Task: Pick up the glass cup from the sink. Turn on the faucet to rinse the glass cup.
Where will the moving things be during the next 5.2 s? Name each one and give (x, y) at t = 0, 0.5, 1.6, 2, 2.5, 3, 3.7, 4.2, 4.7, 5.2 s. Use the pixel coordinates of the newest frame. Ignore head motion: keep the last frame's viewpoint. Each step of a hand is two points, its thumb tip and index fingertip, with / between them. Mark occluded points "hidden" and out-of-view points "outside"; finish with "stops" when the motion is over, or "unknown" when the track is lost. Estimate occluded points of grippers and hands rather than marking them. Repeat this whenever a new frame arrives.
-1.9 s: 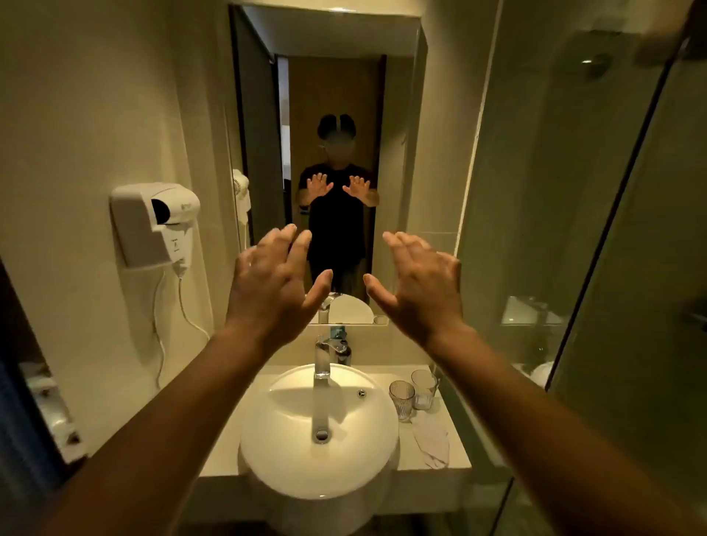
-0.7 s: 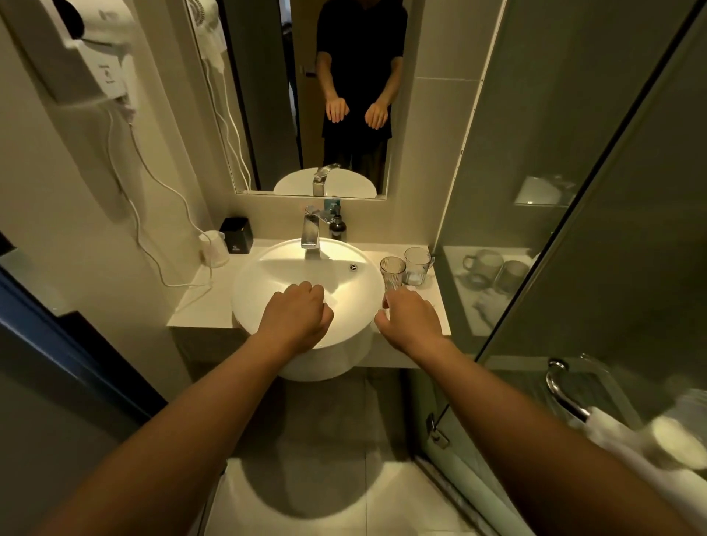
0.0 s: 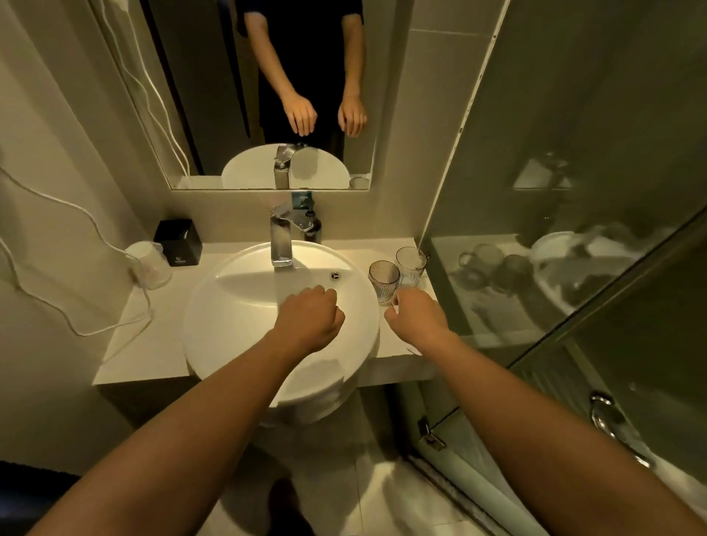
ribbed smoky glass cup: (384, 282) (384, 282) (389, 271) (374, 255) (314, 286) (291, 290) (285, 288) (283, 290) (285, 294) (290, 294)
left hand: (334, 303)/(324, 311) (362, 275)/(354, 273) (385, 283)/(377, 266) (375, 270)/(363, 246) (324, 301)/(313, 276) (303, 301)/(284, 286) (298, 297)/(275, 285) (297, 296)/(274, 289) (298, 287)/(273, 297) (293, 289)/(280, 295)
right hand: (390, 308)/(395, 305) (396, 281)/(402, 278) (394, 283)/(401, 281) (378, 267)/(391, 264) (324, 302)/(333, 296) (314, 276)/(315, 261) (296, 217)/(290, 209) (317, 258)/(315, 251) (288, 320)/(294, 296) (296, 314)/(292, 289)

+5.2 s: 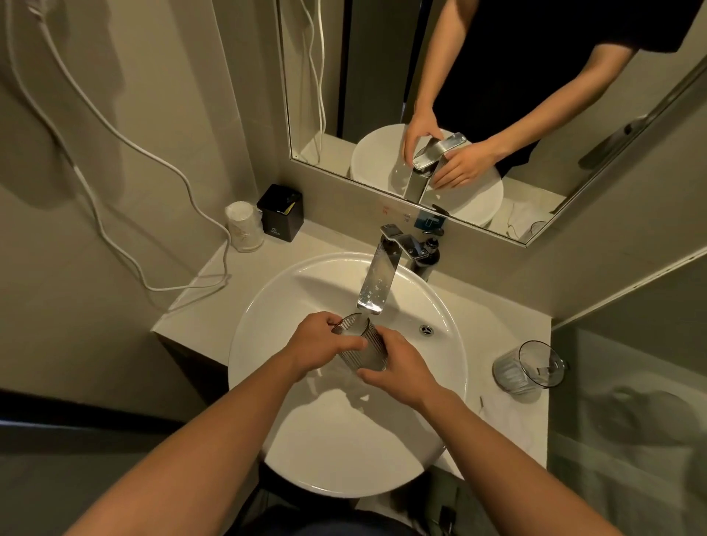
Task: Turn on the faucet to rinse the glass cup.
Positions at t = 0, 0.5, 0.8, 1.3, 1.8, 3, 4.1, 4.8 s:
left hand: (367, 347)/(350, 338) (364, 349)/(347, 343) (362, 335)/(341, 342) (364, 341)/(346, 347) (361, 342)/(356, 343) (361, 343)/(353, 347) (363, 336)/(359, 345) (353, 333)/(357, 343)

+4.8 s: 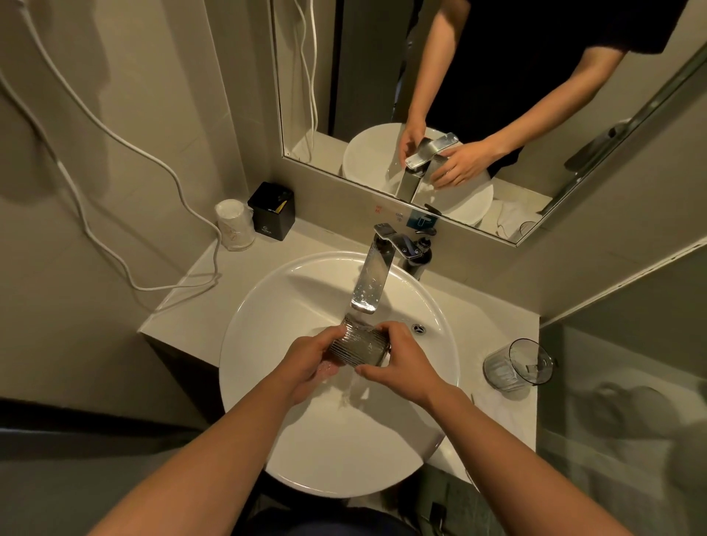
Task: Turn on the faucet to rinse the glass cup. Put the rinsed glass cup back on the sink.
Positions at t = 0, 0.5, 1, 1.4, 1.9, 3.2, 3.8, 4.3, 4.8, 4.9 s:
ribbed smoky glass cup: (359, 344) (358, 338) (360, 335) (359, 340) (362, 339) (354, 340) (349, 347) (364, 366) (436, 360) (453, 356)
chrome faucet lever: (397, 240) (397, 240) (397, 240) (397, 240) (397, 240) (396, 238) (400, 255) stops
left hand: (346, 333)/(350, 342) (346, 326)/(350, 333) (349, 317)/(354, 331) (353, 341)/(348, 310) (354, 329)/(359, 317) (345, 316)/(347, 327) (349, 321)/(349, 343) (367, 338)/(364, 357) (434, 383)/(429, 333) (452, 381)/(449, 328)
right hand: (357, 369)/(374, 330) (357, 352)/(375, 330) (361, 360)/(372, 319) (369, 360)/(369, 330) (365, 363)/(370, 322) (404, 290)/(403, 248) (352, 372)/(367, 333) (365, 379)/(379, 349) (432, 394)/(447, 347) (449, 388)/(468, 342)

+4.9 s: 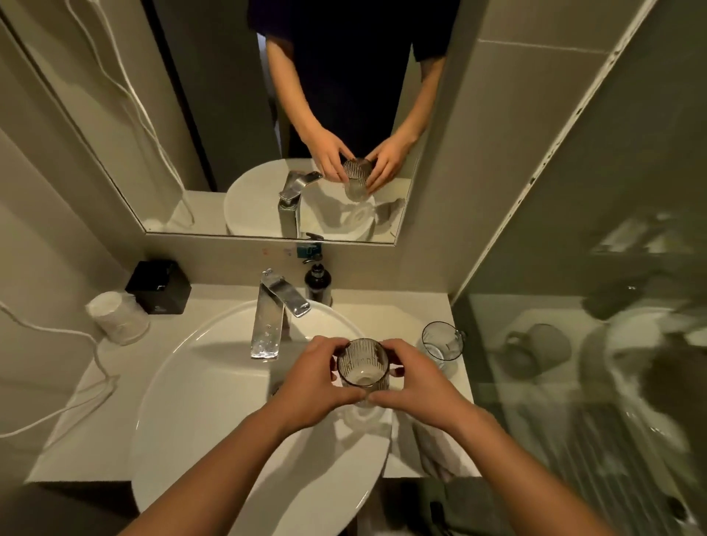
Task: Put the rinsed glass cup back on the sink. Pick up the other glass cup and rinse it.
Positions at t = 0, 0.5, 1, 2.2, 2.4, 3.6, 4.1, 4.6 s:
ribbed smoky glass cup: (363, 368) (403, 321) (396, 331) (389, 336) stops
clear glass mug with handle: (441, 346) hidden hidden (445, 344) (447, 344) (280, 405) (276, 386) (272, 382)
chrome faucet lever: (286, 293) (286, 293) (286, 293) (286, 293) (286, 293) (286, 293) (284, 286) (283, 278)
left hand: (366, 394)/(353, 343) (398, 344)/(392, 297) (400, 357)/(390, 324) (445, 364)/(433, 326) (447, 361)/(438, 324) (290, 436)/(272, 384) (288, 409)/(260, 369) (286, 402)/(252, 372)
right hand: (364, 402)/(373, 350) (401, 345)/(411, 300) (392, 353)/(402, 317) (448, 365)/(451, 330) (450, 361)/(454, 326) (294, 427)/(295, 368) (299, 310)/(296, 303) (315, 323)/(317, 312)

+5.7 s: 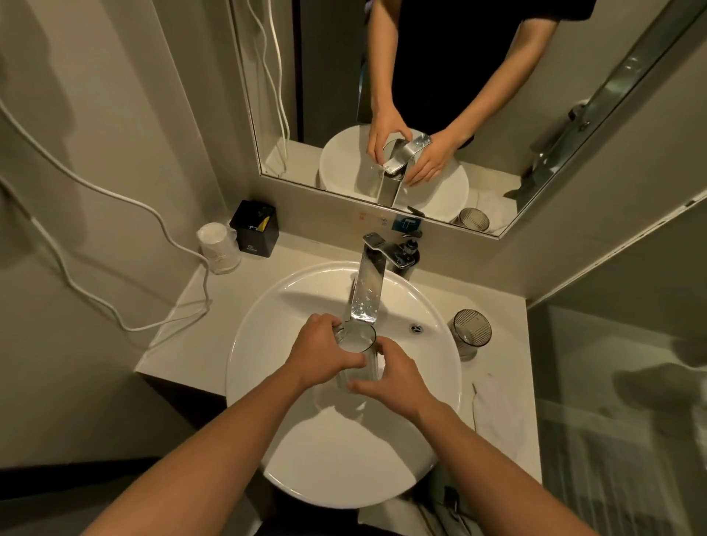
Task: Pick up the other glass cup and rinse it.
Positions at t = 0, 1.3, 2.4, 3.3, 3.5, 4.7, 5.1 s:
left hand: (366, 361)/(343, 328) (356, 348)/(341, 346) (357, 335)/(334, 350) (356, 346)/(353, 351) (355, 347)/(352, 356) (342, 334)/(343, 342) (340, 337)/(343, 360)
right hand: (348, 386)/(365, 348) (353, 377)/(360, 346) (374, 372)/(368, 339) (362, 387)/(369, 341) (361, 388)/(375, 348) (351, 372)/(373, 336) (365, 368)/(382, 339)

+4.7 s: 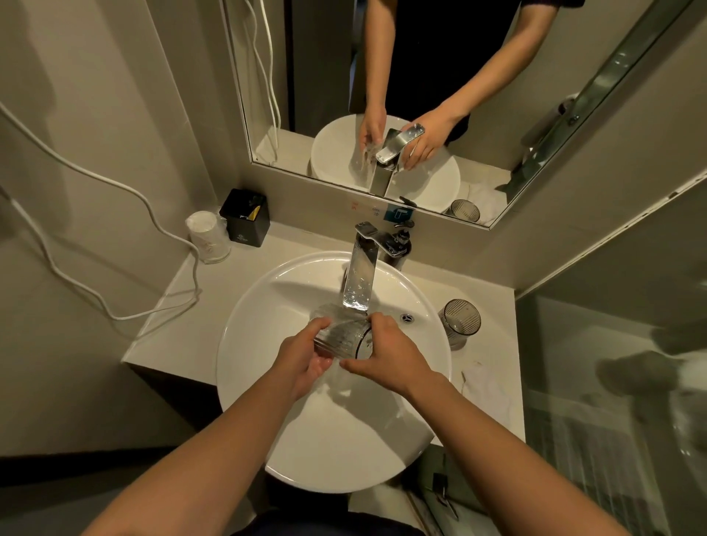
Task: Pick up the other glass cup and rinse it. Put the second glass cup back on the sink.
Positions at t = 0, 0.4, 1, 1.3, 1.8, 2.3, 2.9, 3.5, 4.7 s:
clear glass mug with handle: (345, 336) (351, 334) (352, 338) (349, 337) (345, 337) (348, 338) (386, 363) (540, 337) (522, 340)
chrome faucet lever: (377, 238) (377, 238) (377, 238) (377, 238) (374, 237) (383, 252) stops
left hand: (334, 322)/(334, 331) (332, 326)/(334, 348) (322, 329)/(330, 336) (318, 328)/(329, 337) (318, 327)/(326, 337) (321, 335)/(334, 338) (364, 352)/(374, 364) (524, 349)/(545, 316) (512, 343)/(507, 296)
right hand: (342, 360)/(364, 325) (356, 356)/(373, 328) (356, 351)/(371, 342) (365, 344)/(378, 325) (392, 295)/(385, 250) (377, 328)/(377, 316) (390, 384)/(399, 359) (518, 365)/(558, 332) (528, 360)/(554, 330)

